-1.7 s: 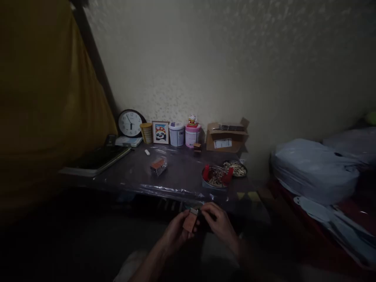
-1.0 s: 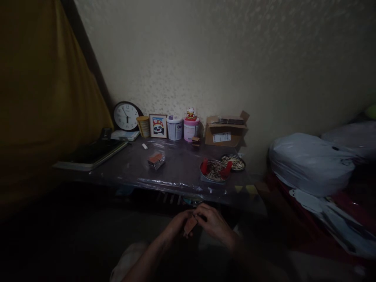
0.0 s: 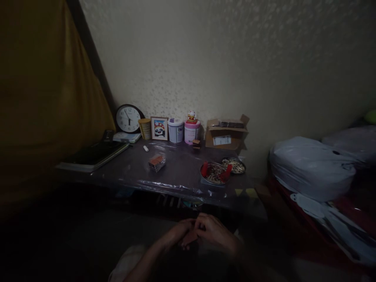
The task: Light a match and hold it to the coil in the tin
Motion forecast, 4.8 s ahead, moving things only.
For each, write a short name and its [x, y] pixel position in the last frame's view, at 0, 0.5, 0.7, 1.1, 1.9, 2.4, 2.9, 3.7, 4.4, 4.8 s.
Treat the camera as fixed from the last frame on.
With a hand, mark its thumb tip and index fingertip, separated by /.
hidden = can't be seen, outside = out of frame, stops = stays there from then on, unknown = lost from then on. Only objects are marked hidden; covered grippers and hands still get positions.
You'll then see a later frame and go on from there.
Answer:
small orange matchbox: [190, 237] [190, 237] [190, 236] [191, 235] [187, 211] [187, 210] [188, 211] [196, 207] stops
left hand: [196, 229]/[202, 226] [193, 228]/[201, 223] [192, 229]/[201, 222] [193, 228]/[200, 221] [187, 205]/[189, 200] [187, 203]/[187, 200] [187, 204]/[187, 209] [190, 210]/[191, 204] [190, 209]/[191, 204] [190, 210]/[190, 207]
right hand: [198, 230]/[196, 232] [197, 231]/[196, 233] [195, 233]/[197, 233] [200, 230]/[197, 230] [196, 209]/[198, 212] [191, 216]/[192, 221] [193, 212]/[194, 217] [204, 202]/[205, 202] [203, 202]/[202, 205] [202, 204]/[200, 205]

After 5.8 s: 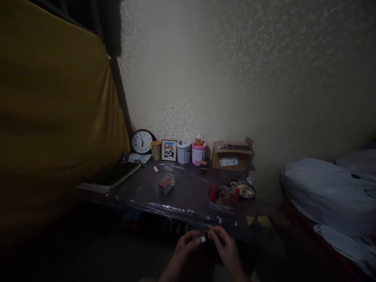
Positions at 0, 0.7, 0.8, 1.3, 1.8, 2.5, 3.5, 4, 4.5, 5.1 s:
small orange matchbox: [204, 238] [202, 234] [203, 233] [199, 232] [202, 231] [177, 243] [178, 239] stops
wooden matchstick: [209, 231] [208, 231] [208, 230] [209, 226] [211, 226] [234, 214] [229, 205] [226, 201] [221, 193] [218, 185]
left hand: [200, 239]/[200, 234] [199, 234]/[199, 232] [199, 234]/[200, 232] [197, 231]/[199, 230] [199, 232]/[201, 230] [174, 240]/[176, 237] [173, 242]/[177, 240] stops
right hand: [211, 231]/[209, 234] [212, 229]/[210, 232] [211, 230]/[209, 233] [215, 232]/[209, 230] [220, 232]/[214, 231] [241, 218]/[237, 220] [235, 210]/[232, 210] [231, 203]/[229, 203] [227, 197]/[227, 197] [224, 187]/[223, 189]

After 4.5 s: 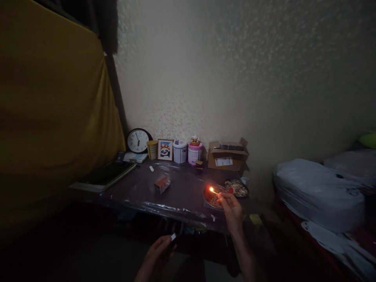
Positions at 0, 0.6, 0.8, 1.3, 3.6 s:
wooden matchstick: [215, 192] [213, 184] stops
right hand: [220, 196]/[220, 196] [218, 186]/[217, 188] stops

